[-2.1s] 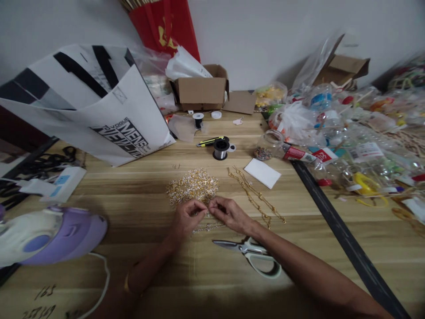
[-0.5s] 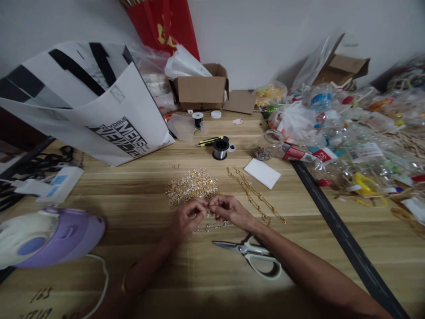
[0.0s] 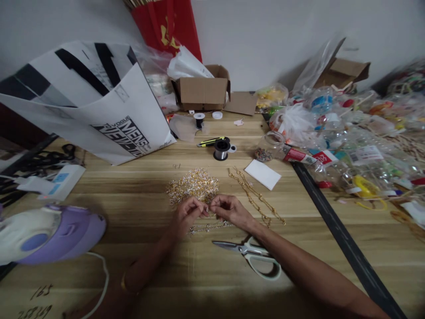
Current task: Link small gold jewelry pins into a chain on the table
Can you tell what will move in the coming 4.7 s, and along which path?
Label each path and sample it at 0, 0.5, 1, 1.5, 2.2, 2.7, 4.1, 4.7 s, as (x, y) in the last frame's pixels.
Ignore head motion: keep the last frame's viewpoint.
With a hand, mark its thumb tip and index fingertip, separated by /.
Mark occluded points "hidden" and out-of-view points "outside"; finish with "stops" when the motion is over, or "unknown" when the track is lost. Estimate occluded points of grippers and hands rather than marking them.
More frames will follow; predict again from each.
right hand: (210, 209)/(213, 211) (212, 207)/(215, 211) (210, 209)/(211, 213) (213, 211)/(215, 217) (212, 209)/(213, 215) (216, 202)/(214, 200) (213, 212)/(209, 216) (212, 215)/(212, 222)

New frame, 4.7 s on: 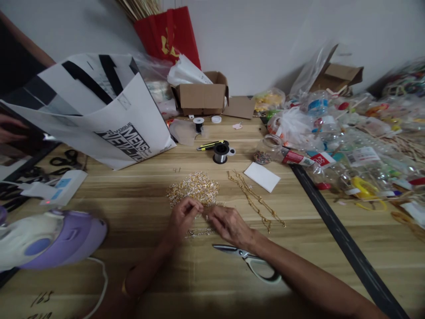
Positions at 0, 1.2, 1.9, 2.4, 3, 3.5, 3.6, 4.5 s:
left hand: (202, 207)/(200, 212) (210, 218)/(210, 210) (208, 213)/(208, 214) (208, 217)/(209, 219) (207, 219)/(208, 225) (208, 215)/(211, 215) (208, 213)/(210, 214) (208, 213)/(207, 216)
right hand: (212, 218)/(212, 225) (214, 213)/(212, 216) (214, 214)/(212, 217) (209, 221)/(211, 218) (210, 220)/(213, 222) (213, 215)/(214, 219) (214, 214)/(213, 218) (208, 217)/(208, 218)

